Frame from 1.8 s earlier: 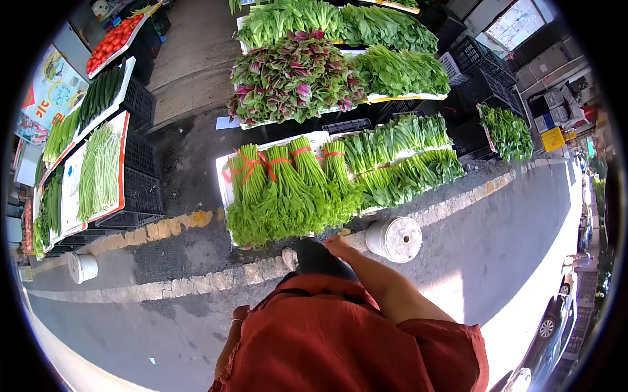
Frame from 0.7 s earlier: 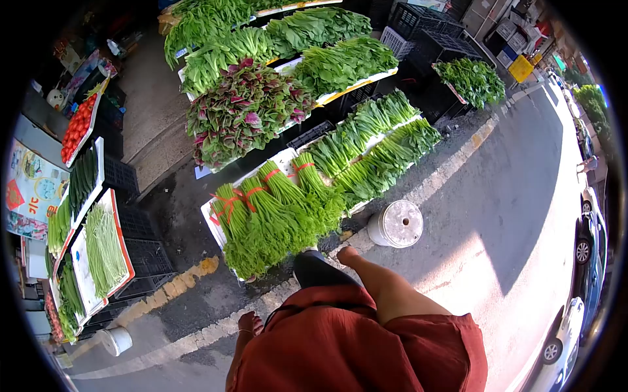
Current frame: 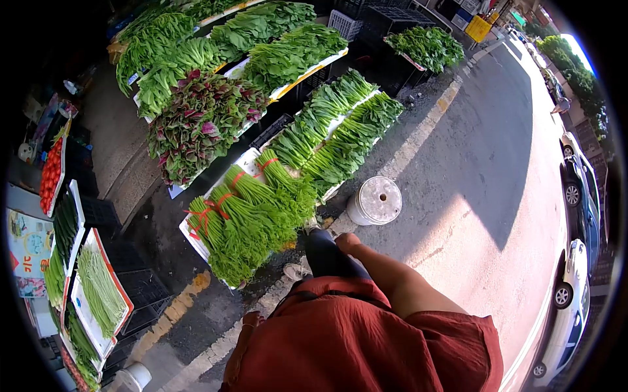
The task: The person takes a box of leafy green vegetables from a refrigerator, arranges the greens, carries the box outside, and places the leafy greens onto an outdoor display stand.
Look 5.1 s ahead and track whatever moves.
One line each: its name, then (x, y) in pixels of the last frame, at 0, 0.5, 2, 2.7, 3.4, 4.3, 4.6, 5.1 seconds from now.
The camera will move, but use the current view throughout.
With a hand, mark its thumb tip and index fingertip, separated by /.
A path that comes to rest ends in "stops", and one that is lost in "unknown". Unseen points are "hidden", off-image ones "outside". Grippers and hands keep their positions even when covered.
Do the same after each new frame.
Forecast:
left hand: (259, 311)/(260, 310) (274, 291)/(273, 289) (353, 195)/(354, 191) (330, 192)/(330, 192) (317, 141)/(318, 143) (301, 115)/(295, 118) (302, 112)/(295, 114) (297, 116)/(291, 120)
right hand: (339, 245)/(338, 248) (356, 243)/(357, 242) (432, 213)/(430, 214) (403, 177)/(402, 180) (392, 129)/(390, 133) (392, 125)/(384, 126) (391, 119)/(382, 120) (388, 119)/(378, 119)

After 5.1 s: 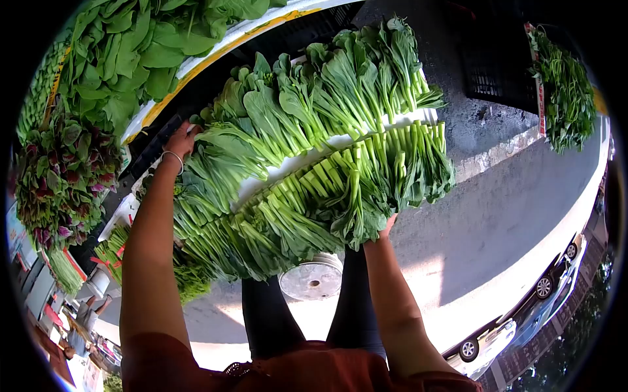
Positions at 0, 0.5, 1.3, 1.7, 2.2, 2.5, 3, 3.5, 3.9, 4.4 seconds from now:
white foam tray of choy sum: (299, 165) (298, 162) (270, 166) stops
left hand: (198, 126)/(195, 122) (189, 127)/(191, 123) (206, 312)/(204, 300) (199, 319)/(202, 320) (215, 332)/(219, 331) (244, 349)/(243, 345) (226, 360)/(226, 357) (232, 352)/(231, 349) (322, 359)/(317, 355) (363, 365)/(361, 359)
right hand: (398, 203)/(380, 184) (394, 203)/(378, 191) (347, 288)/(350, 282) (228, 283)/(228, 280) (285, 340)/(287, 333) (359, 370)/(359, 367) (317, 371)/(317, 366) (314, 375)/(319, 367) (385, 357)/(377, 360) (408, 349)/(406, 345)

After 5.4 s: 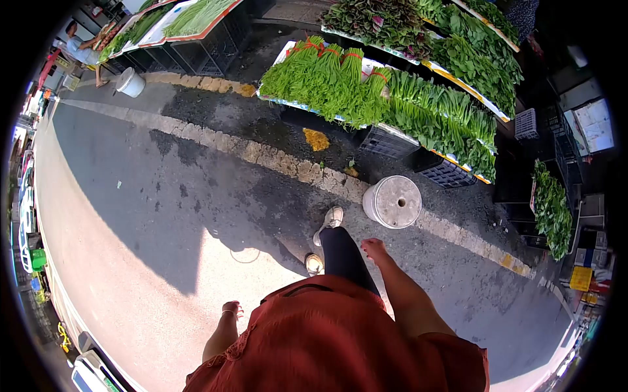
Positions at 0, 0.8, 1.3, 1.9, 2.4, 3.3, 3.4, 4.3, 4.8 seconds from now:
left hand: (238, 303)/(239, 302) (227, 190)/(230, 189) (204, 120)/(207, 121) (210, 146)/(212, 148) (243, 129)/(242, 133) (438, 219)/(435, 218) (433, 202)/(432, 204) (501, 188)/(501, 189) (509, 200)/(505, 200)
right hand: (362, 244)/(362, 244) (328, 123)/(327, 126) (332, 146)/(333, 150) (329, 126)/(332, 127) (332, 121)/(331, 127) (414, 306)/(412, 305) (416, 295)/(412, 294) (523, 237)/(521, 237) (541, 212)/(539, 213)

